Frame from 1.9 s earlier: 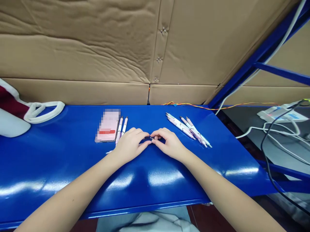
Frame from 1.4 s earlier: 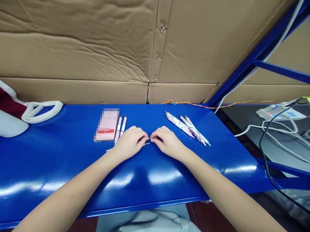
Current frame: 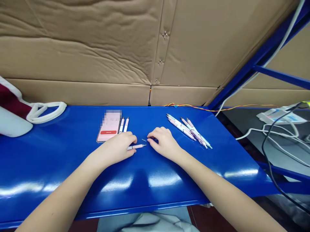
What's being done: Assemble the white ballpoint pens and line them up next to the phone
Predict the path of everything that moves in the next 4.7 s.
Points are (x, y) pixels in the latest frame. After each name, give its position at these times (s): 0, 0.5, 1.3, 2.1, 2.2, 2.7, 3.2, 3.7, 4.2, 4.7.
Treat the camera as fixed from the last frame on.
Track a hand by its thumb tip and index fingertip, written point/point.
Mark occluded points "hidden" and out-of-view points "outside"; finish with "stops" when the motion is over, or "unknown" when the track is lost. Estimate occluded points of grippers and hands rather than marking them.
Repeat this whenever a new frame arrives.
white and pink ballpoint pen: (128, 148) (126, 145) (130, 145) (131, 145) (131, 145) (136, 145) (136, 144) stops
tiny metal spring: (144, 140) (151, 140) (148, 141) (149, 141) (149, 141) hidden hidden hidden hidden hidden
left hand: (134, 148)/(135, 146) (130, 144)/(130, 146) (133, 145)/(134, 147) (134, 144)/(135, 146) (134, 145)/(135, 146) (138, 145)/(138, 146) (140, 144)/(141, 145) stops
right hand: (149, 139)/(147, 139) (154, 138)/(153, 140) (150, 140)/(149, 142) (154, 141)/(151, 141) (153, 141)/(150, 142) (155, 143)/(153, 143) (153, 141)/(153, 142) (154, 138)/(154, 142) (154, 140)/(153, 142) (153, 142)/(152, 139)

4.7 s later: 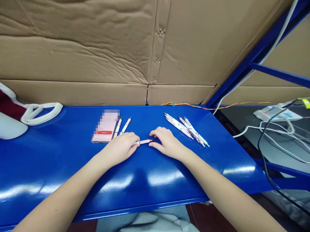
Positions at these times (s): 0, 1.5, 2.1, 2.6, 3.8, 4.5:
white and pink ballpoint pen: (134, 143) (135, 143) (137, 146) (126, 135) (123, 129) (123, 129)
white and pink ballpoint pen: (178, 126) (178, 126) (178, 126) (180, 126) (135, 139) (136, 142)
left hand: (138, 144)/(139, 144) (138, 142)/(140, 144) (141, 145)/(141, 148) (129, 129)/(126, 129) (142, 139)/(142, 138) (146, 142)/(145, 142)
right hand: (150, 142)/(150, 139) (152, 139)/(150, 138) (153, 138)/(150, 140) (178, 124)/(180, 125) (158, 137)/(154, 132) (154, 140)/(153, 136)

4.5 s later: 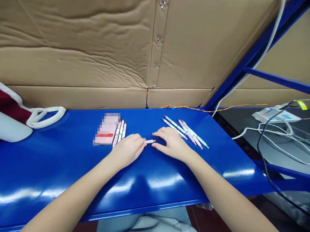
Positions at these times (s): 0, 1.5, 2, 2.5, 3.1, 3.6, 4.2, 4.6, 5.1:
white and pink ballpoint pen: (136, 144) (136, 147) (134, 150) (132, 151) (134, 155) (130, 159) (133, 161) stops
left hand: (146, 144)/(145, 144) (143, 147)/(143, 146) (141, 149)/(141, 148) (138, 150)/(142, 147) (140, 152)/(151, 145) (139, 150)/(144, 143) (146, 147)/(146, 149) (147, 147)/(146, 148) (141, 149)/(132, 151)
right hand: (154, 142)/(153, 138) (153, 145)/(150, 145) (158, 143)/(154, 144) (158, 143)/(154, 144) (155, 145)/(151, 146) (157, 141)/(153, 141) (149, 149)/(151, 146) (155, 145)/(154, 146) (152, 146)/(152, 143)

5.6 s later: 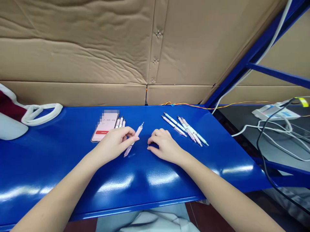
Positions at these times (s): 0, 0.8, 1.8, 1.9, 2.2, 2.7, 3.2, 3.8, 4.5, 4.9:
white and pink ballpoint pen: (134, 140) (128, 144) (130, 144) (130, 143) (127, 142) (128, 142) (130, 144) (133, 144) stops
small metal pen tip: (151, 141) (151, 141) (151, 141) (151, 141) (157, 136) (159, 133) (152, 139) (151, 140) stops
tiny metal spring: (149, 143) (151, 139) (148, 139) (147, 138) (144, 137) (145, 136) (148, 139) hidden hidden hidden
left hand: (138, 138)/(135, 140) (133, 144)/(133, 145) (134, 144)/(136, 144) (134, 143)/(135, 144) (132, 142)/(132, 142) (133, 142)/(132, 142) (135, 143)/(135, 144) (137, 145)/(137, 144) stops
right hand: (148, 148)/(148, 145) (153, 138)/(155, 139) (153, 141)/(152, 134) (153, 142)/(151, 138) (157, 139)/(158, 139) (157, 133)/(160, 130) (152, 140)/(152, 139) (151, 141)/(150, 140) (150, 140)/(151, 145) (150, 142)/(151, 141)

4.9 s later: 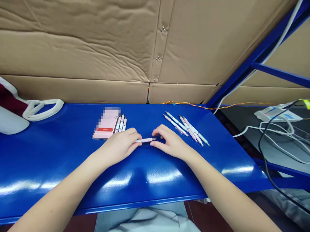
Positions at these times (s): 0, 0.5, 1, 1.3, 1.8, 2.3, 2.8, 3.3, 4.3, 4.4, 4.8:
white and pink ballpoint pen: (137, 141) (138, 140) (142, 137) (142, 136) (141, 141) (128, 133) (130, 125) stops
white and pink ballpoint pen: (176, 125) (176, 125) (176, 125) (176, 125) (176, 125) (176, 125) (174, 131) (137, 137) stops
small metal pen tip: hidden hidden hidden hidden hidden hidden (163, 119) (153, 131) (154, 137) stops
left hand: (140, 142)/(140, 141) (140, 141)/(140, 141) (141, 139)/(142, 139) (140, 138)/(140, 140) (143, 140)/(136, 144) (128, 128)/(125, 132) (140, 132)/(136, 134) (144, 136)/(143, 135) (144, 139)/(144, 139) stops
right hand: (152, 140)/(153, 139) (153, 138)/(151, 139) (156, 135)/(155, 136) (156, 135)/(154, 137) (159, 127)/(158, 128) (173, 126)/(176, 125) (171, 129)/(174, 131) (160, 130)/(158, 126) (154, 135)/(154, 141) stops

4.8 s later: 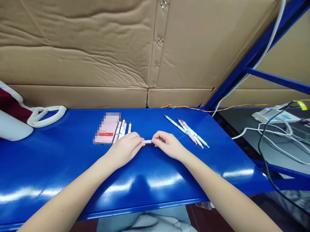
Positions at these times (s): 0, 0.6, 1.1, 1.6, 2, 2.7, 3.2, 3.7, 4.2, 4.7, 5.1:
white and pink ballpoint pen: (136, 142) (136, 143) (134, 147) (132, 152) (132, 152) (132, 152) (132, 147) (133, 144) (133, 144) (133, 144) (130, 143)
small metal pen tip: (153, 142) (153, 141) (157, 140) (155, 139) (150, 143) (152, 140) (153, 138) (153, 138) (153, 138) (153, 138) (155, 136)
tiny metal spring: hidden hidden hidden hidden (148, 143) (145, 138) (151, 132) (154, 136) (151, 138) (150, 138) (146, 137)
left hand: (144, 143)/(144, 144) (143, 143)/(144, 144) (142, 146)/(141, 146) (142, 151)/(139, 147) (146, 144)/(146, 144) (141, 147)/(134, 144) (137, 147)/(133, 149) (138, 145)/(135, 145) (137, 145)/(135, 145) (137, 145)/(135, 145) (136, 143)/(132, 144)
right hand: (153, 140)/(154, 144) (151, 139)/(152, 144) (157, 143)/(155, 142) (154, 142)/(154, 140) (149, 144)/(153, 143) (153, 137)/(150, 133) (154, 133)/(152, 134) (158, 136)/(156, 137) (157, 137)/(154, 138) (156, 139)/(154, 130) (156, 137)/(154, 137)

